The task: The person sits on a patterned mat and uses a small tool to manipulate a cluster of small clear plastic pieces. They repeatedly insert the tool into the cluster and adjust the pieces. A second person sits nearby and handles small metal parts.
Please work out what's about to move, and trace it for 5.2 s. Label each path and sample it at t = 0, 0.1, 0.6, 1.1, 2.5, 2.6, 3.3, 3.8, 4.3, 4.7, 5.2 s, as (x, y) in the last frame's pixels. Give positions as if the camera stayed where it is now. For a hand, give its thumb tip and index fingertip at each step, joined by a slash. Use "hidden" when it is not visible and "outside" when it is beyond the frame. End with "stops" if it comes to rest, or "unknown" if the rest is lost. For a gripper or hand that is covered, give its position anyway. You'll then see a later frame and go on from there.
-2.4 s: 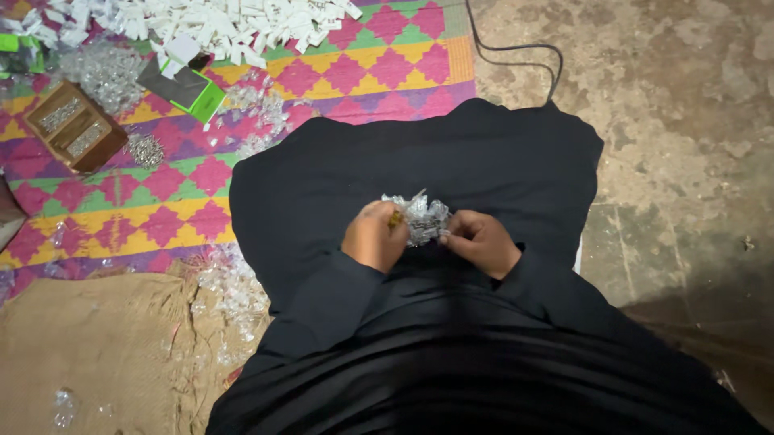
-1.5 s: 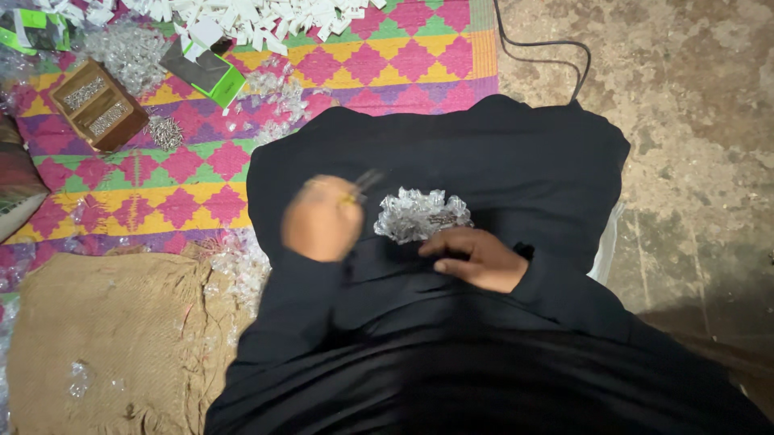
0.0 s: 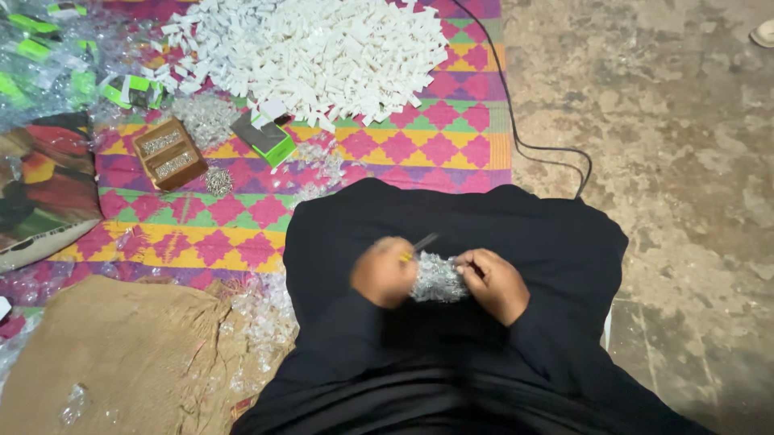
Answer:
small yellow-handled screwdriver: (416, 249) (373, 231) (372, 231) (459, 270) (457, 268) (458, 268) (467, 272) (463, 275) (448, 254) (451, 279) (449, 269)
left hand: (409, 259)/(411, 252) (367, 244)/(363, 241) (371, 243)/(362, 240) (462, 276)/(463, 262) (463, 274)/(456, 269) (464, 275)/(456, 268) (459, 277)/(461, 273) (461, 278)/(460, 278) (439, 258)/(439, 253) (459, 286)/(453, 282) (453, 281)/(452, 275)
right hand: (464, 270)/(460, 262) (466, 264)/(464, 251) (461, 267)/(460, 256) (465, 277)/(467, 264) (467, 275)/(463, 278) (470, 274)/(465, 275) (483, 263)/(480, 262) (465, 275)/(465, 274) (462, 288)/(459, 291) (459, 292)/(464, 298) (467, 287)/(463, 289)

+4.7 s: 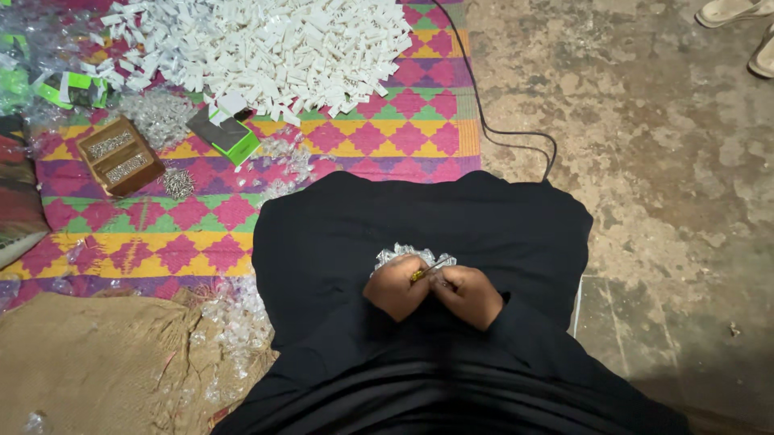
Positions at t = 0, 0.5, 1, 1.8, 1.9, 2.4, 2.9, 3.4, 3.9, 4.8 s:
small yellow-handled screwdriver: (424, 271) (422, 260) (423, 256) (426, 265) (426, 266) (427, 264) (263, 224) (426, 253) (412, 254) (421, 267)
left hand: (433, 277)/(427, 274) (427, 272)/(426, 266) (414, 266)/(412, 266) (425, 275)/(429, 264) (425, 275)/(428, 270) (429, 274)/(426, 272) (256, 242)/(253, 237) (413, 257)/(411, 259) (420, 264)/(418, 265) (431, 271)/(421, 268)
right hand: (434, 282)/(440, 288) (442, 277)/(438, 279) (438, 282)/(441, 287) (444, 276)/(440, 273) (442, 277)/(439, 272) (436, 285)/(437, 287) (430, 328)/(410, 311) (403, 362)/(373, 352) (435, 275)/(430, 264) (435, 267)/(434, 269)

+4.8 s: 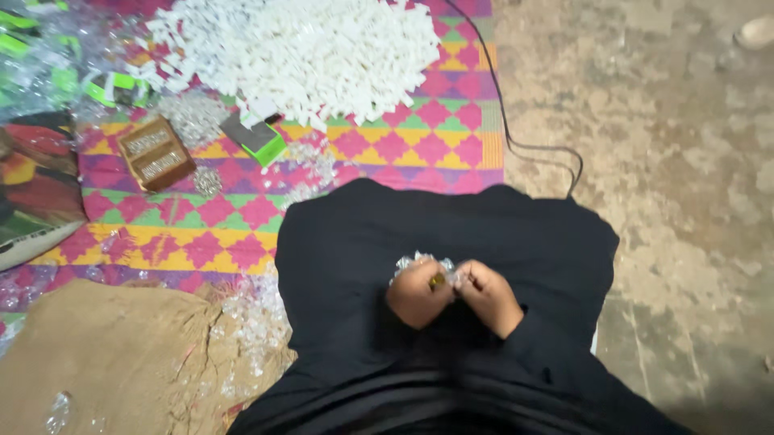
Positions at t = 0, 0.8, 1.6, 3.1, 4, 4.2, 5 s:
small yellow-handled screwdriver: (441, 278) (459, 271) (454, 276) (445, 282) (450, 266) (444, 264) (447, 275)
small clear plastic piece: (455, 279) (473, 260) (455, 278) (455, 286) (459, 288) (464, 288) (455, 278)
left hand: (451, 283)/(441, 278) (450, 281)/(448, 280) (447, 278)/(450, 276) (453, 292)/(448, 290) (438, 273)/(435, 270) (431, 271)/(431, 269) (443, 283)/(438, 279)
right hand: (454, 279)/(453, 281) (478, 257)/(470, 260) (457, 276)/(454, 275) (454, 294)/(460, 300) (460, 291)/(464, 297) (465, 289)/(462, 293) (463, 280)/(458, 278)

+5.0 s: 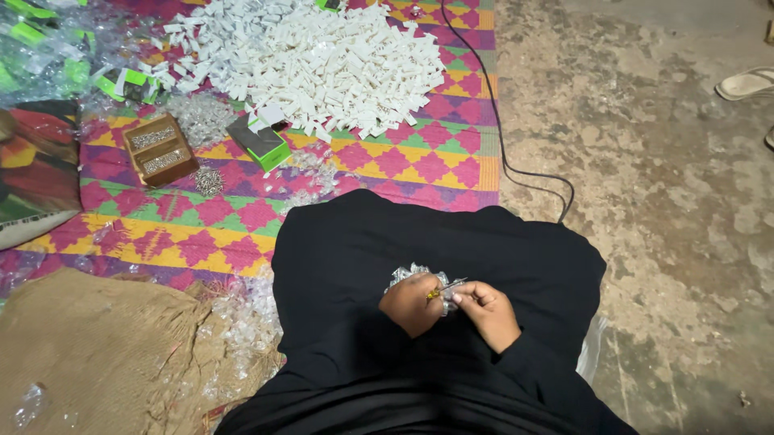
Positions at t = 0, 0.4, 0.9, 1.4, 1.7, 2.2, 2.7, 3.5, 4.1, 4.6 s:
small yellow-handled screwdriver: (444, 289) (444, 292) (443, 288) (440, 288) (396, 250) (364, 240) (426, 283) (440, 289) (439, 289) (442, 297)
left hand: (440, 296)/(435, 293) (448, 297)/(441, 295) (448, 296)/(442, 292) (443, 293)/(439, 289) (396, 256)/(394, 252) (359, 249)/(356, 248) (413, 289)/(414, 284) (442, 299)/(446, 288) (449, 300)/(444, 302) (446, 302)/(438, 299)

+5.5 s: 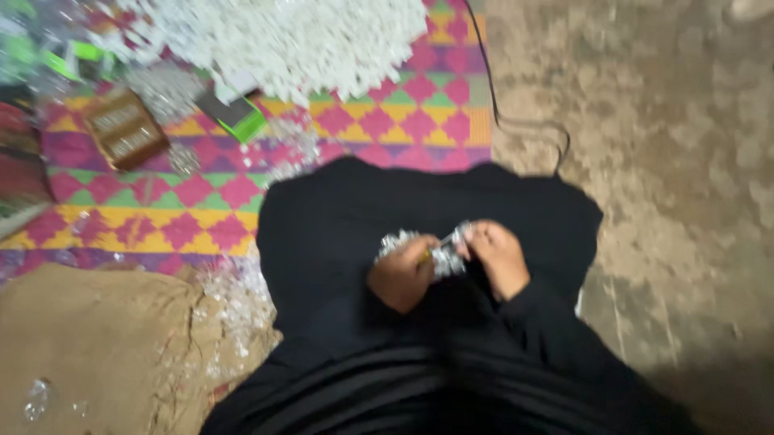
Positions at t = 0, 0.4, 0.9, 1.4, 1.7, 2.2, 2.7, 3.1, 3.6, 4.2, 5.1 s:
small yellow-handled screwdriver: (437, 248) (439, 250) (436, 252) (439, 244) (415, 239) (428, 248) (422, 246) (429, 251) (416, 250) (348, 206) (381, 240)
small clear plastic piece: (460, 233) (452, 239) (439, 252) (443, 252) (435, 267) (439, 260) (436, 262) (438, 266) (441, 261) hidden hidden
left hand: (435, 258)/(436, 243) (430, 258)/(435, 247) (427, 253)/(428, 252) (429, 252)/(425, 246) (421, 257)/(417, 243) (432, 263)/(431, 260) (429, 262)/(429, 258) (418, 256)/(415, 254) (411, 259)/(408, 255) (345, 219)/(342, 216) (377, 249)/(372, 247)
right hand: (470, 234)/(464, 240) (457, 240)/(454, 241) (444, 248)/(441, 245) (442, 255)/(441, 260) (434, 279)/(437, 285) (441, 266)/(437, 270) (442, 260)/(437, 267) (437, 269)/(435, 275) (440, 263)/(438, 263) (440, 265)/(435, 256) (528, 263)/(523, 249)

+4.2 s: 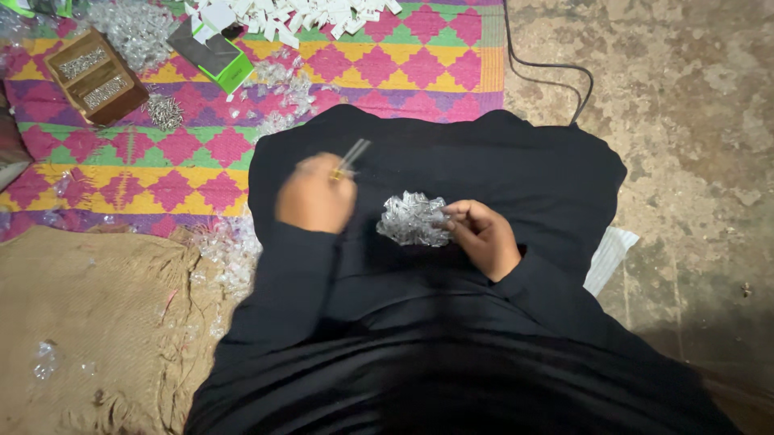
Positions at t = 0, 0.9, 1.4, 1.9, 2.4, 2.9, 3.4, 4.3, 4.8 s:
small yellow-handled screwdriver: (347, 162) (385, 197) (392, 204) (395, 204) (396, 201) (398, 203) (395, 204) (448, 201) (433, 204)
left hand: (344, 176)/(342, 173) (381, 207)/(376, 205) (384, 209)/(381, 208) (387, 210)/(385, 205) (391, 208)/(386, 204) (391, 209)/(388, 204) (391, 210)/(387, 205) (434, 206)/(429, 204) (445, 215)/(441, 215)
right hand: (448, 224)/(443, 214) (545, 227)/(541, 211) unknown

